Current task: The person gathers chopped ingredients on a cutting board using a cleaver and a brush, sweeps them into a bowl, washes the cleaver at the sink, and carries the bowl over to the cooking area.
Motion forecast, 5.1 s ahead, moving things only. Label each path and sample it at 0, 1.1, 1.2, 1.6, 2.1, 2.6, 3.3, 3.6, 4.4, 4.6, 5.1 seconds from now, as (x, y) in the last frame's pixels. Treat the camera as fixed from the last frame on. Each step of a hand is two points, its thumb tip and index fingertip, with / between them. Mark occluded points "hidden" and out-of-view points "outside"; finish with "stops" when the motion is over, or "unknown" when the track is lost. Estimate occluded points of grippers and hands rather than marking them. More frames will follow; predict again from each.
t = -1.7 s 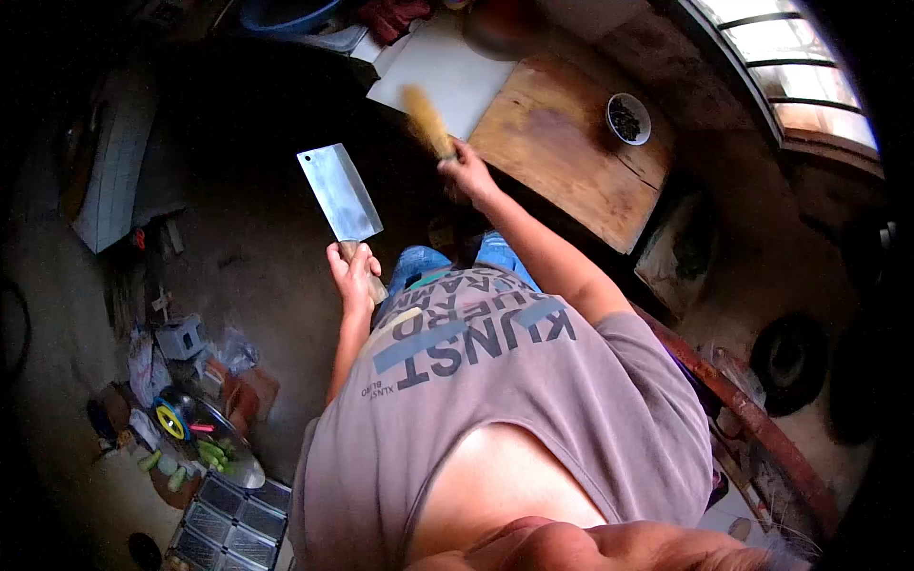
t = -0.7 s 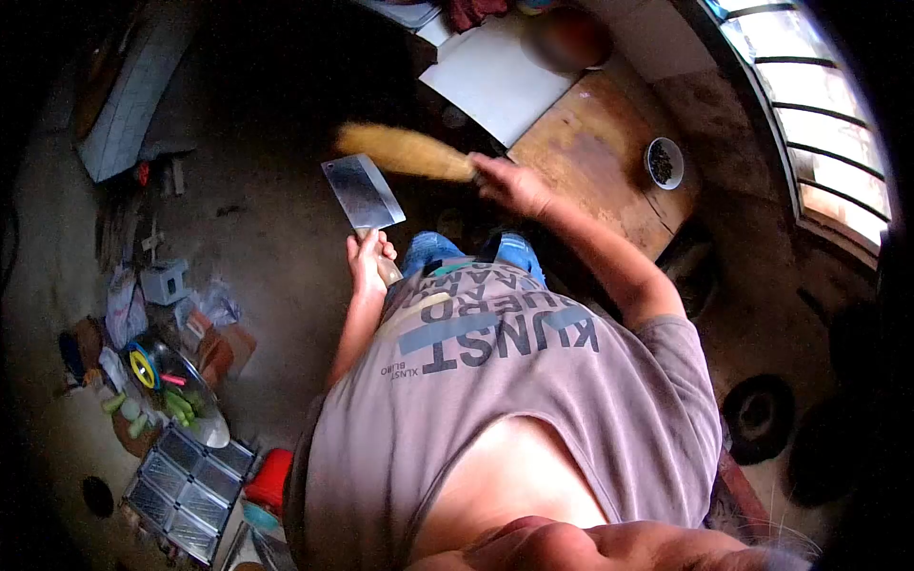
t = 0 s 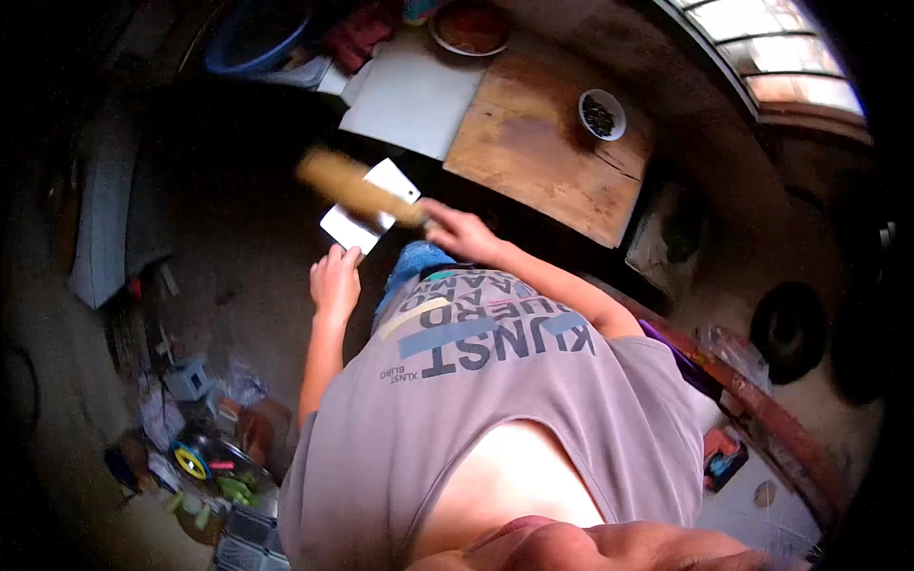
steel cleaver: (368, 208) (402, 200) (396, 207) (384, 235) (396, 172) (416, 130) (296, 79) (243, 65) (243, 30) (253, 15) (269, 12)
straw hand brush: (364, 191) (473, 154) (408, 173) (397, 150) (513, 123) (506, 114) stops
left hand: (353, 269)/(356, 252) (375, 260)/(371, 242) (373, 259)/(371, 243) (358, 292)/(356, 277) (358, 233)/(357, 221) (371, 167)/(372, 162) (258, 113)/(259, 107) (210, 111)/(211, 97) (221, 68)/(220, 57) (230, 57)/(228, 44) (236, 51)/(234, 36)
right hand: (436, 236)/(431, 205) (506, 223)/(517, 193) (474, 236)/(474, 203) (454, 185)/(444, 159) (534, 160)/(539, 138) (375, 121)/(368, 110) (274, 72)/(273, 70) (254, 34)/(252, 32) outside outside outside

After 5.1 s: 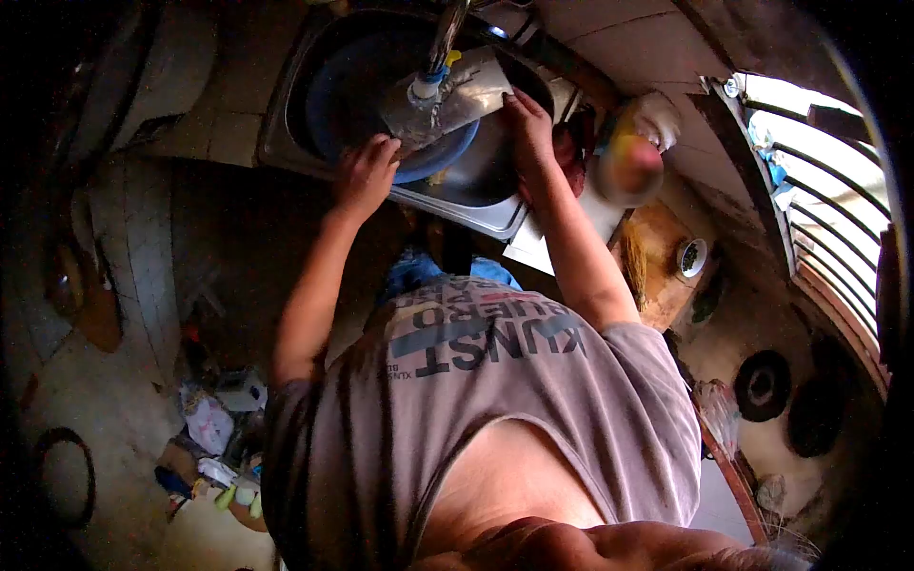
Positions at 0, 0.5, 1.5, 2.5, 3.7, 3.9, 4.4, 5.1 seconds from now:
steel cleaver: (444, 101) (441, 135) (425, 78) (434, 145) (648, 140) (803, 129) hidden hidden
faucet handle: (507, 20) (507, 20) (507, 20) (515, 8) (539, 8) stops
left hand: (394, 164)/(394, 141) (396, 176)/(388, 161) (391, 131)/(406, 132) (410, 200)/(405, 196) (563, 279)/(563, 265) (582, 285)/(581, 271) (588, 270)/(587, 257) (576, 285)/(577, 271)
right hand: (509, 97)/(501, 89) (497, 96)/(486, 90) (491, 120)/(488, 116) (511, 44)/(518, 27) (673, 218)/(667, 219) (822, 249)/(800, 234) unknown

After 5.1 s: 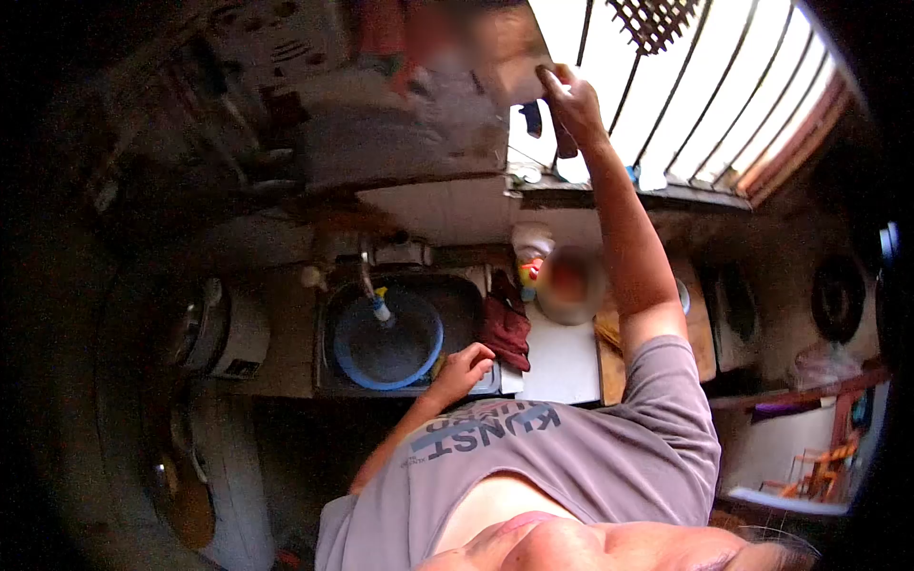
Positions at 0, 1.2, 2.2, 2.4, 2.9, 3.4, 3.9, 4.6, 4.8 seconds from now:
white bowl of chopped greens: (683, 297) (683, 297) (683, 297) (683, 297) (683, 297) (676, 300) (720, 425) outside outside
pair of wooden chopsticks: hidden hidden (658, 459) (694, 473) (689, 462) (687, 445) hidden hidden hidden

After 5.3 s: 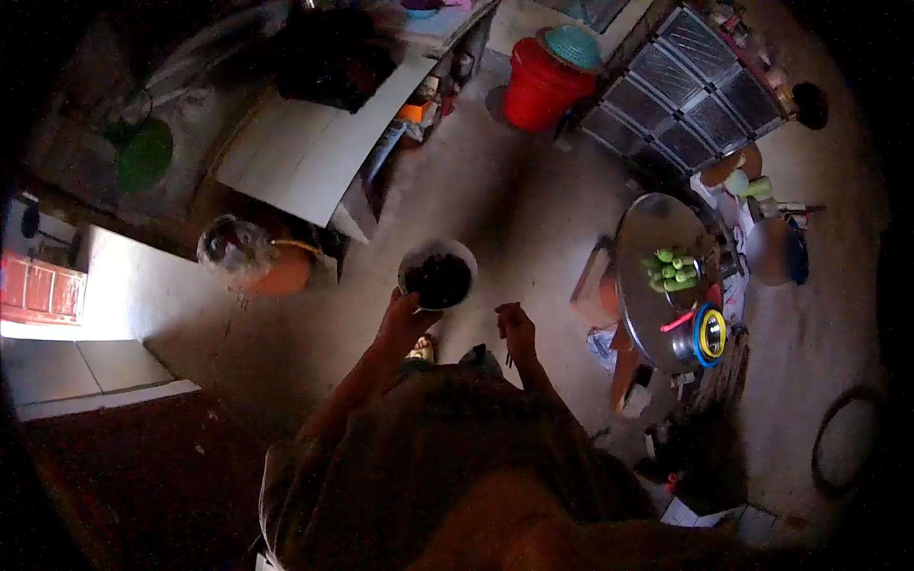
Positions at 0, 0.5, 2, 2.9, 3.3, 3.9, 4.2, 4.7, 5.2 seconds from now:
white bowl of chopped greens: (437, 276) (444, 100) (384, 73) (374, 75) (376, 77) (378, 82) (381, 86) (388, 71) (416, 82)
pair of wooden chopsticks: (508, 340) (526, 179) (391, 56) (363, 27) (309, 72) (299, 89) (348, 76) (431, 64) (470, 42)
steel wok lid: hidden hidden (327, 24) (331, 41) (309, 83) (298, 97) (303, 76) (294, 80) (294, 80)
left hand: (427, 307)/(425, 287) (449, 142)/(438, 131) (385, 102)/(380, 108) (386, 103)/(369, 112) (385, 102)/(369, 113) (390, 109)/(372, 118) (388, 116)/(378, 124) (389, 100)/(378, 104) (424, 110)/(414, 109)
right hand: (509, 311)/(500, 312) (505, 161)/(503, 165) (370, 47)/(371, 47) (345, 19)/(346, 17) (297, 66)/(287, 62) (283, 90)/(270, 85) (297, 67)/(290, 66) (428, 67)/(428, 68) (464, 47)/(466, 50)

